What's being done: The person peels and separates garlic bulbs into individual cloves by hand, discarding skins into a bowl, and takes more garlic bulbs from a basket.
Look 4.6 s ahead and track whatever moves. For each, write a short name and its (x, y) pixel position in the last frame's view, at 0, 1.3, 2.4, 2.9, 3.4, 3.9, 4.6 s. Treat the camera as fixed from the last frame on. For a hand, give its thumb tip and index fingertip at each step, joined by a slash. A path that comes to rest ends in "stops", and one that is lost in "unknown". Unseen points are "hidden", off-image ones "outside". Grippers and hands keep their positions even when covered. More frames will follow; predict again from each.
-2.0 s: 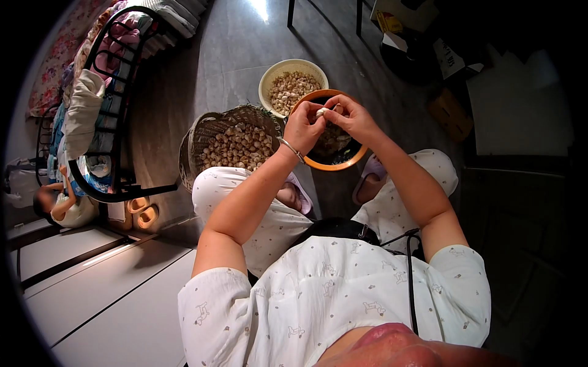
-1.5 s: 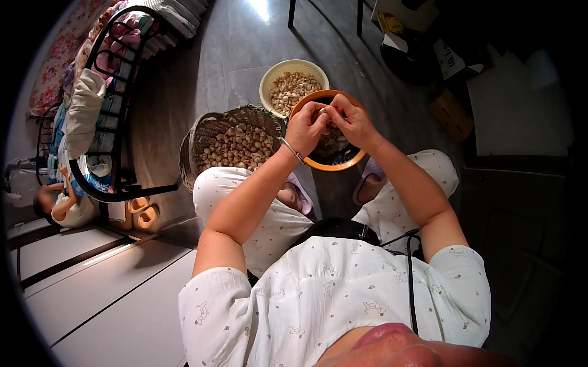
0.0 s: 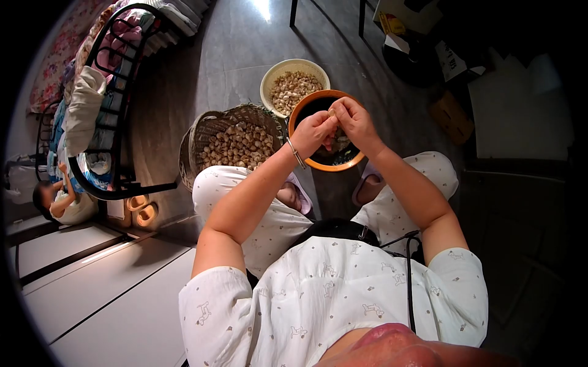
garlic bulb and its cloves: (332, 113) (333, 112) (334, 112) (350, 118) (321, 125) (327, 118) (329, 112)
left hand: (337, 115)/(337, 125) (323, 104)/(329, 117) (328, 109)/(330, 120) (323, 113)/(321, 125) (314, 103)/(330, 117) (315, 102)/(329, 111) (330, 111)/(332, 115)
right hand: (337, 101)/(334, 108) (338, 101)/(332, 107) (341, 102)/(332, 106) (346, 99)/(340, 106) (329, 112)/(324, 109) (328, 112)/(327, 110) (334, 105)/(331, 105)

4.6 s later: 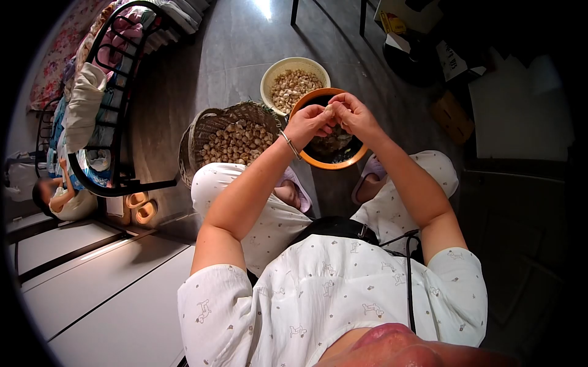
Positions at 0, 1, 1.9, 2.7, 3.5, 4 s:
left hand: (330, 109)/(332, 113) (322, 101)/(329, 111) (325, 107)/(333, 111) (312, 99)/(324, 101) (331, 107)/(333, 119) (327, 109)/(333, 112)
right hand: (334, 102)/(331, 103) (330, 111)/(329, 104) (328, 114)/(334, 108) (336, 106)/(329, 103) stops

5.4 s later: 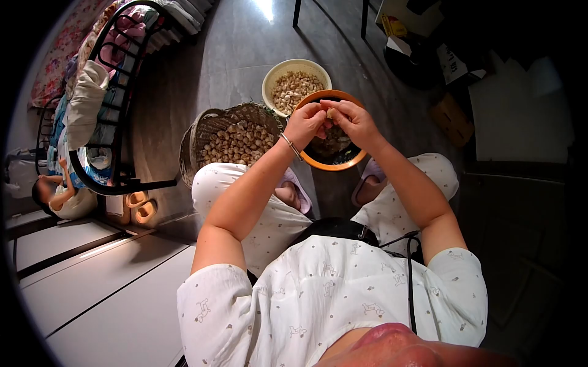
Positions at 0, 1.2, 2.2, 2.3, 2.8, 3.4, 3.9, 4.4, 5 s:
garlic bulb and its cloves: (330, 113) (330, 112) (332, 110) (332, 110) (329, 110) (329, 112) (335, 109) (333, 119) (339, 125)
left hand: (326, 107)/(330, 111) (331, 109)/(331, 111) (323, 105)/(329, 106) (323, 106)/(328, 107) (312, 104)/(319, 110) (322, 104)/(327, 117) (328, 110)/(322, 122) (322, 102)/(323, 108) (324, 106)/(343, 109)
right hand: (333, 108)/(325, 98) (334, 109)/(334, 111) (342, 102)/(338, 101) (340, 102)/(336, 101) (336, 108)/(334, 105) (332, 111)/(335, 108) (343, 101)/(339, 102) (338, 106)/(334, 109) (347, 98)/(337, 108)

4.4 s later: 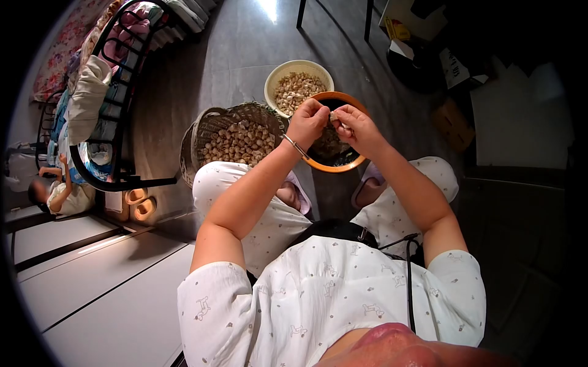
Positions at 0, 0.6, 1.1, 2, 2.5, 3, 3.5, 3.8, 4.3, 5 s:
garlic bulb and its cloves: (336, 120) (342, 127) (329, 130) hidden hidden hidden hidden hidden hidden hidden
left hand: (325, 103)/(326, 110) (327, 107)/(346, 111) (323, 109)/(340, 113) (234, 53)/(247, 46) (229, 140)/(233, 141) (241, 173)/(233, 167) (241, 148)/(227, 141) (257, 152)/(253, 145) (243, 140)/(235, 135) (254, 140)/(247, 130)
right hand: (341, 108)/(337, 111) (351, 100)/(340, 109) (362, 96)/(349, 107) (363, 93)/(355, 99) (353, 115)/(348, 121) (354, 140)/(351, 143) (353, 149)/(352, 151) stops

